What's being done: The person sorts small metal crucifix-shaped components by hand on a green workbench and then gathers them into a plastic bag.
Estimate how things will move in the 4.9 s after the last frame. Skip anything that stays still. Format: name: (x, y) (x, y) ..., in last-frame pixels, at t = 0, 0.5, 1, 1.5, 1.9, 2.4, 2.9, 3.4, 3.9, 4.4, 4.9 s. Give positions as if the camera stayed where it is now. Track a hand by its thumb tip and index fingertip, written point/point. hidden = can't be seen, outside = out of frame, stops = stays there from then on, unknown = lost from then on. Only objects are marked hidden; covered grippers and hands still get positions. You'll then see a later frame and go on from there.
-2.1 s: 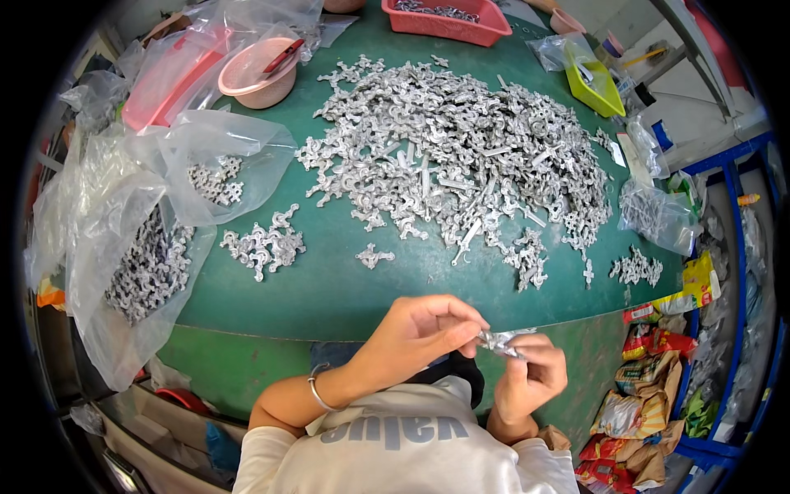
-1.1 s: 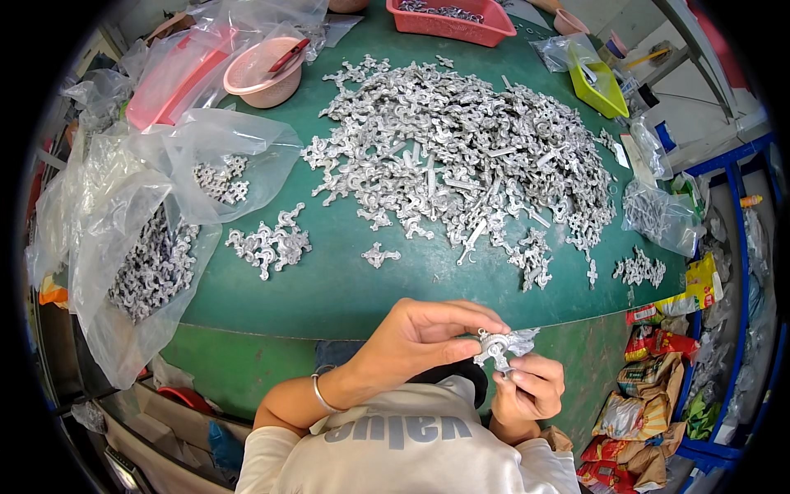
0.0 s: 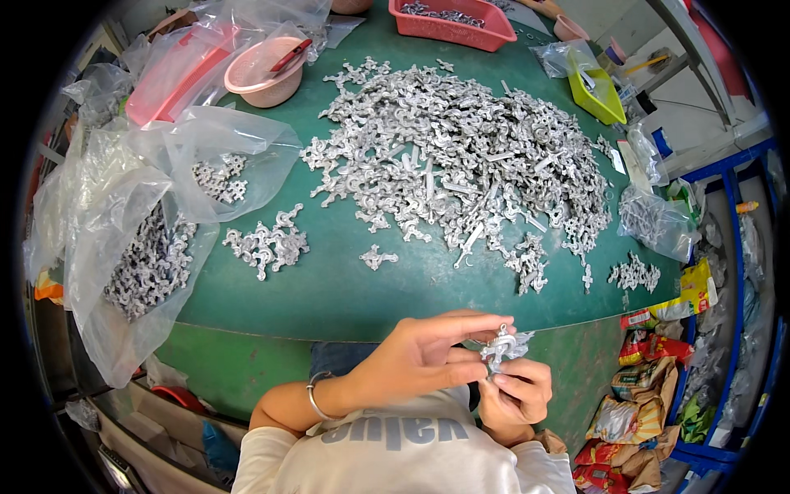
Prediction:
small silver metal crucifix: (502, 347) (498, 371) (500, 369) (498, 366) (498, 366) (505, 351) (497, 323) (482, 331) (498, 359) (507, 369) (516, 392)
small silver metal crucifix: (375, 258) (375, 258) (375, 258) (375, 258) (375, 258) (375, 258) (389, 260) (443, 330) (453, 340) (461, 348) (484, 357)
left hand: (482, 369)/(505, 323) (481, 384)/(494, 351) (476, 384)/(491, 355) (479, 383)/(486, 354) (481, 383)/(487, 353) (478, 364)/(486, 333) (387, 273)/(382, 254) (427, 320)/(438, 308) (428, 343)/(441, 323) (434, 348)/(450, 330) (463, 346)/(484, 334)
right hand: (465, 375)/(496, 377) (513, 373)/(499, 348) (515, 368)/(506, 352) (517, 361)/(500, 345) (521, 359)/(498, 343) (538, 334)/(516, 336) (516, 301)/(502, 296) (446, 333)/(450, 319) (451, 354)/(469, 335) (452, 371)/(476, 347) (453, 393)/(492, 371)

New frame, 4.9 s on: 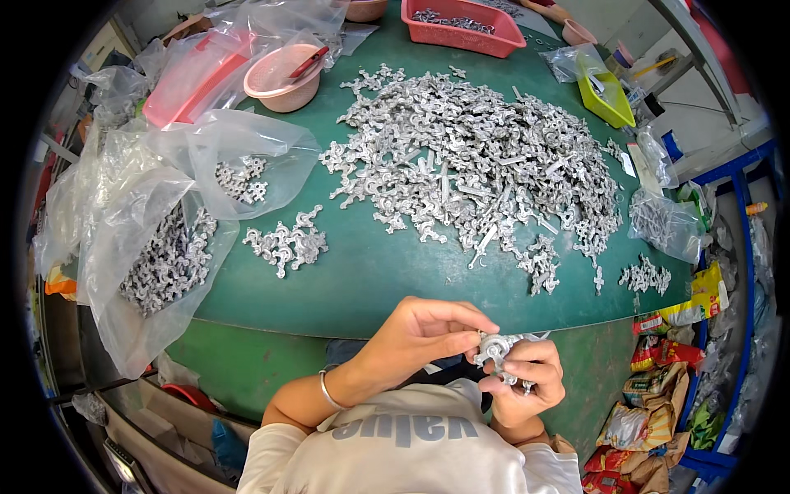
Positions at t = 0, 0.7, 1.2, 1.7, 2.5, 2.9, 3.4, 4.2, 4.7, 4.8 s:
small silver metal crucifix: (496, 350) (495, 348) (493, 350) (487, 339) (487, 336) (489, 336) (497, 327) hidden hidden hidden
left hand: (475, 339)/(496, 328) (476, 339)/(497, 331) (475, 340)/(495, 334) (469, 328)/(468, 330) (466, 319)/(471, 329) (475, 342)/(474, 329) (469, 323)/(478, 303) (495, 310)/(516, 284) (476, 291)/(485, 274) (474, 284)/(489, 266)
right hand: (466, 387)/(504, 364) (469, 385)/(507, 365) (469, 393)/(508, 367) (533, 340)/(500, 344) (506, 341)/(503, 336) (502, 347)/(504, 343) (516, 325)/(509, 333) (555, 292)/(569, 278) (530, 288)/(535, 287) (529, 288)/(530, 286)

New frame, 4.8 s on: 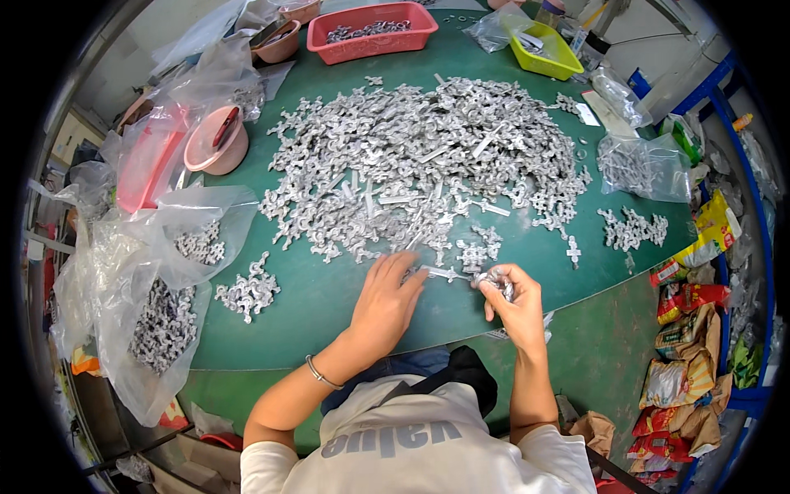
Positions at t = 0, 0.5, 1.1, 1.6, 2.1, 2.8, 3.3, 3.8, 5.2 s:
small silver metal crucifix: (485, 279) (449, 319) (454, 338) (453, 341) (450, 339) (453, 343) (454, 348) (453, 350) (442, 367)
left hand: (417, 293)/(428, 271) (422, 328)/(432, 305) (428, 354)/(431, 331) (429, 365)/(426, 344) (418, 353)/(427, 356) (421, 356)/(430, 360) (422, 360)/(434, 363) (425, 367)/(433, 371) (439, 391)/(454, 377)
right hand: (482, 282)/(484, 280) (463, 326)/(456, 302) (477, 333)/(465, 322) (478, 333)/(462, 325) (473, 330)/(460, 329) (473, 339)/(459, 331) (476, 341)/(458, 332) (475, 338)/(458, 334) (453, 359)/(452, 346)

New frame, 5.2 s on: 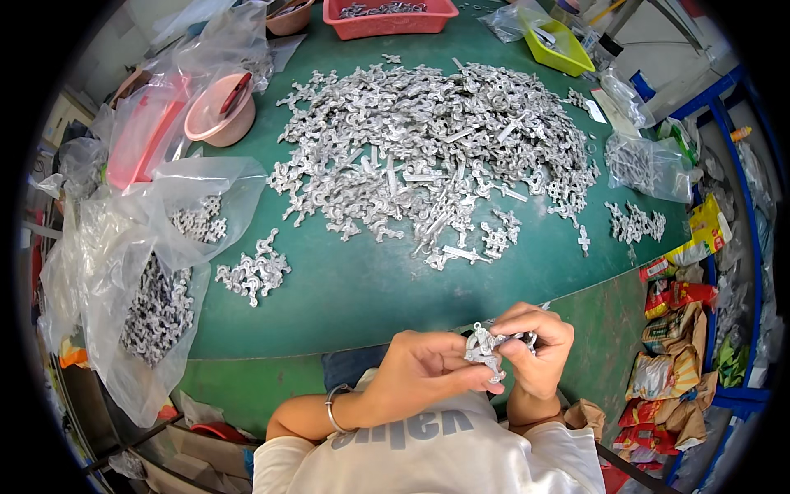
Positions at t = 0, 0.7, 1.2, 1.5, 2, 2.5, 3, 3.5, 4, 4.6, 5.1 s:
small silver metal crucifix: (483, 348) (477, 347) (413, 304) (413, 303) (418, 304) (435, 313) (443, 331) (436, 336) stops
small silver metal crucifix: hidden hidden hidden hidden (511, 233) (508, 265) (484, 332) stops
left hand: (481, 374)/(494, 358) (468, 362)/(484, 351) (412, 314)/(422, 305) (413, 310)/(421, 299) (419, 313)/(426, 300) (437, 333)/(438, 293) (451, 356)/(450, 306) (446, 362)/(446, 314) stops
right hand: (495, 340)/(494, 327) (496, 328)/(490, 319) (505, 258)/(515, 235) (504, 251)/(513, 241) (507, 248)/(515, 234) (515, 269)/(511, 255) (501, 329)/(496, 313) (495, 341)/(490, 324) (493, 347)/(488, 322) (492, 343)/(490, 319) (491, 338)/(489, 321)

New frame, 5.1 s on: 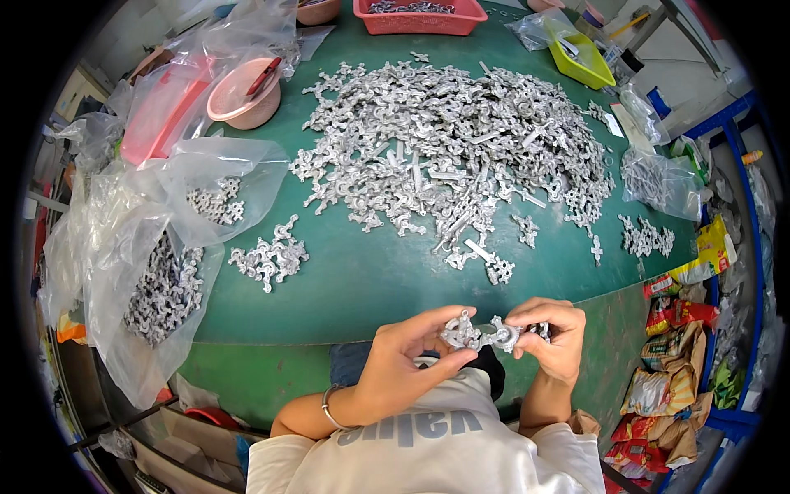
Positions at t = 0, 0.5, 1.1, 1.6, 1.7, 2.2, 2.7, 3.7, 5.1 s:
small silver metal crucifix: (460, 332) (456, 334) (454, 340) (460, 343) (464, 344) (466, 342) (470, 346) (454, 265) (454, 265)
small silver metal crucifix: (501, 335) (502, 335) (494, 341) (495, 344) (499, 343) (501, 338) (497, 314) (466, 336) (474, 345)
left hand: (470, 356)/(470, 308) (463, 359)/(467, 314) (468, 365)/(470, 318) (472, 370)/(475, 316) (472, 372)/(476, 316) (469, 369)/(475, 315) (465, 365)/(483, 323) (445, 324)/(483, 299) (466, 376)/(484, 313)
right hand: (510, 337)/(508, 319) (515, 323)/(513, 317) (508, 325)/(505, 329) (511, 327)/(506, 332) (513, 326)/(510, 332) (516, 320)/(510, 327) (506, 301)/(503, 305) (484, 323)/(481, 329) (493, 325)/(488, 340)

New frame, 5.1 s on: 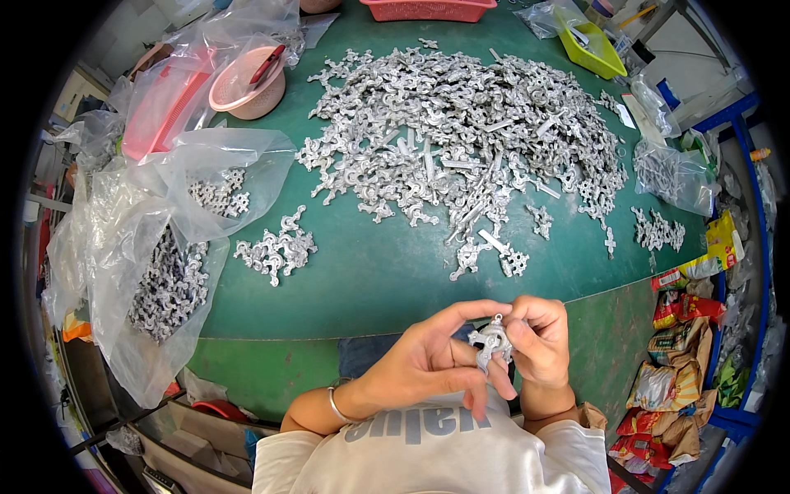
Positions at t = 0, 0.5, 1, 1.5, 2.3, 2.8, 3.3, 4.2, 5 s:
small silver metal crucifix: (491, 342) (493, 343) (528, 362) (540, 370) (537, 369) (534, 370) (530, 367) (526, 354) hidden
left hand: (483, 375)/(501, 309) (489, 374)/(505, 310) (503, 369)/(527, 330) (517, 378)/(534, 343) (517, 368)/(529, 351) (515, 366)/(532, 350) (515, 360)/(533, 342) (512, 349)/(528, 331) (510, 286)/(513, 253)
right hand: (512, 322)/(505, 336) (512, 323)/(507, 338) (539, 327)/(533, 339) (552, 333)/(543, 345) (549, 334)/(541, 348) (547, 342)/(539, 351) (548, 348)/(540, 352) (540, 336)/(533, 337) (583, 271)/(575, 253)

